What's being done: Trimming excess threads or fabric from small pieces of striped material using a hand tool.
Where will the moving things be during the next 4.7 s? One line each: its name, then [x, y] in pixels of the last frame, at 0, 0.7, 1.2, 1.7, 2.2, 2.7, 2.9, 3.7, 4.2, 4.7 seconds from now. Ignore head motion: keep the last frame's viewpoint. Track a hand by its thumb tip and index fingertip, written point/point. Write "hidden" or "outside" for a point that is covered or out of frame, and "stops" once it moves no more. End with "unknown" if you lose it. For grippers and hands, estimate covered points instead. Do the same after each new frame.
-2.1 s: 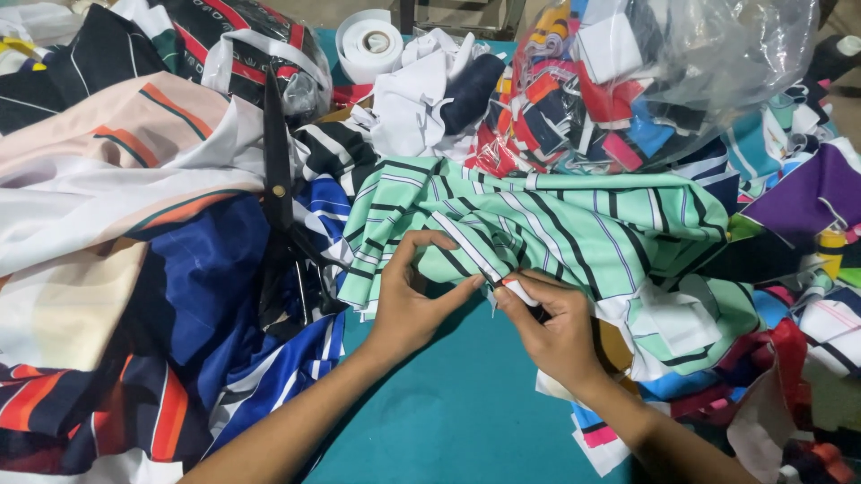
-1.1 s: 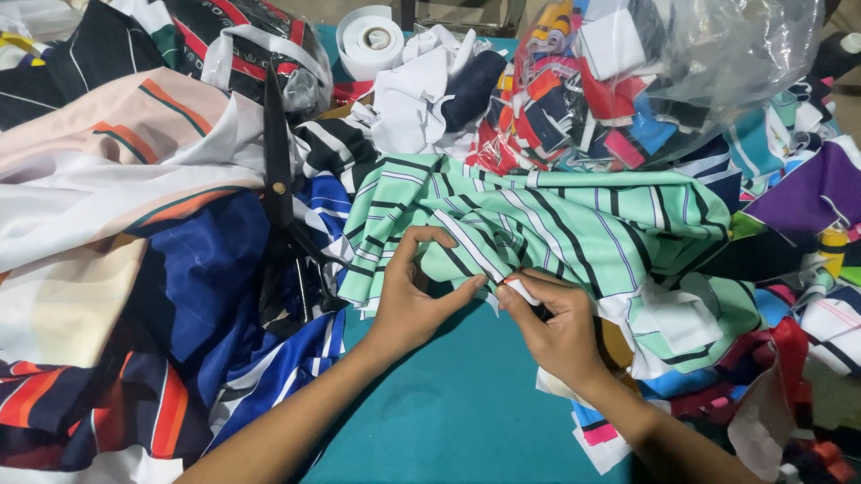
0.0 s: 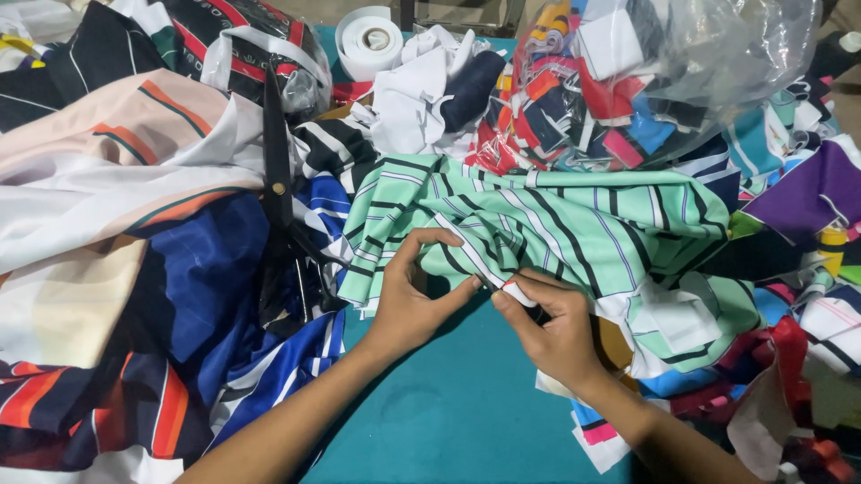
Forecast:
left hand: [478, 282]/[455, 246] [475, 285]/[440, 245] [474, 274]/[450, 241] [477, 276]/[450, 248] [477, 278]/[443, 254] [478, 279]/[439, 255] [472, 271]/[443, 246] [477, 277]/[454, 237] [481, 279]/[461, 247] [481, 268]/[469, 245]

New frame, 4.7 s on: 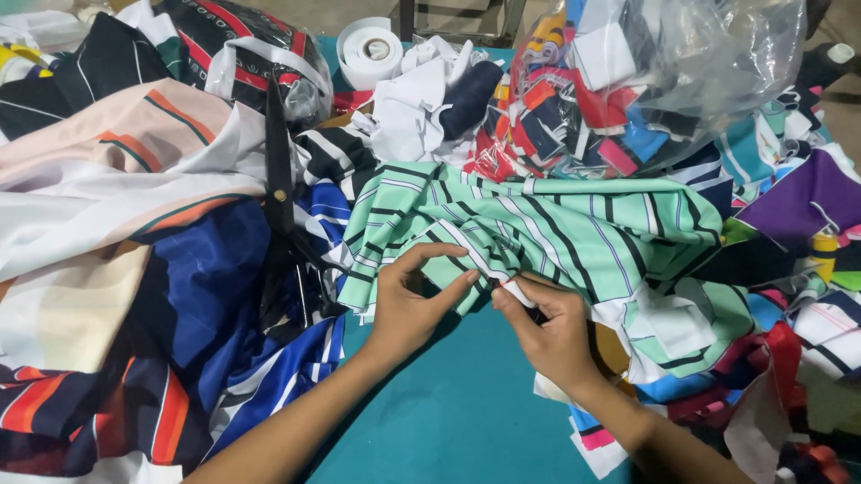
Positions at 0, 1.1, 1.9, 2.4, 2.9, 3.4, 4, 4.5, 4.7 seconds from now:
left hand: [479, 274]/[467, 250] [480, 281]/[457, 262] [480, 285]/[459, 246] [482, 290]/[462, 247] stops
right hand: [499, 293]/[490, 305] [495, 294]/[488, 308] [497, 294]/[491, 310] [497, 291]/[492, 315] [496, 287]/[496, 322] [496, 286]/[501, 331] [496, 286]/[509, 338] [496, 283]/[501, 333] [499, 283]/[495, 324]

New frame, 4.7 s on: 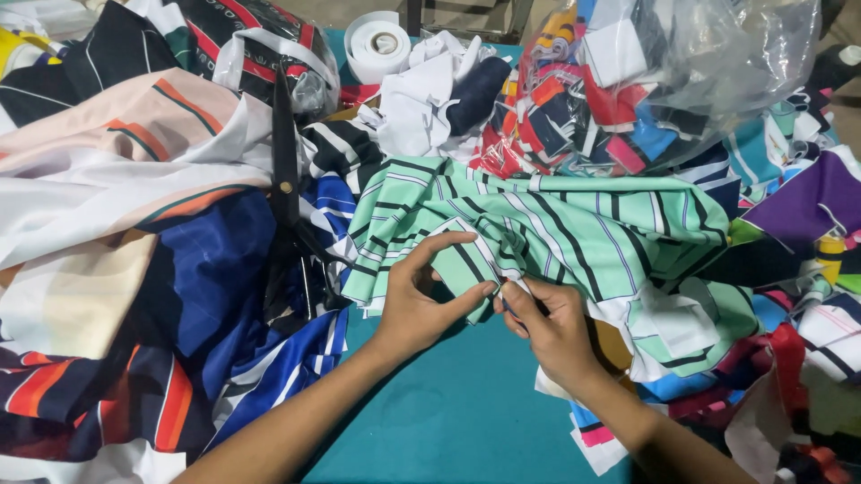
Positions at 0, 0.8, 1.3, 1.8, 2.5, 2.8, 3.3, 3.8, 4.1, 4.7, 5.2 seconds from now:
small thread snips: [523, 290] [516, 324] [532, 287] [526, 289] [535, 275] [535, 275] [514, 297] [519, 295] [523, 300] stops
left hand: [490, 290]/[471, 236] [446, 241]/[437, 216] [457, 245]/[453, 217] [484, 278]/[463, 218] [487, 288]/[465, 222] [490, 289]/[473, 233] [479, 275]/[467, 232] [487, 284]/[476, 234] [491, 292]/[477, 241] [495, 295]/[482, 240] [497, 297]/[485, 242]
right hand: [504, 278]/[499, 319] [519, 309]/[484, 304] [533, 279]/[512, 244] [496, 298]/[496, 295] [509, 278]/[511, 299] [507, 274]/[513, 304] [514, 301]/[494, 285] [511, 295]/[490, 304] [510, 298]/[494, 304] [511, 296]/[502, 322] [511, 294]/[501, 321]

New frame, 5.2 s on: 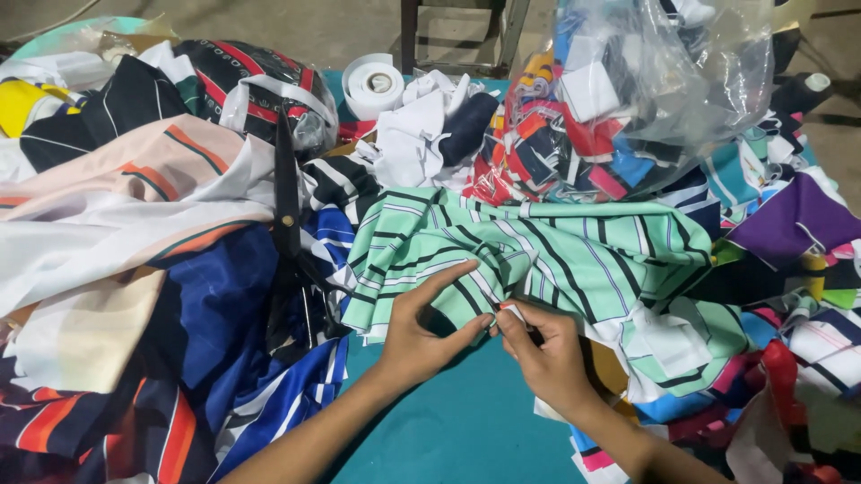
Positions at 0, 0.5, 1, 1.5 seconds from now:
small thread snips: [517, 319] [515, 315] [511, 311] [527, 299]
left hand: [488, 317]/[475, 266] [480, 306]/[466, 254] [465, 282]/[468, 272] [486, 315]/[494, 296]
right hand: [502, 315]/[494, 342] [501, 312]/[495, 338] [485, 321]/[483, 304] [506, 303]/[524, 331]

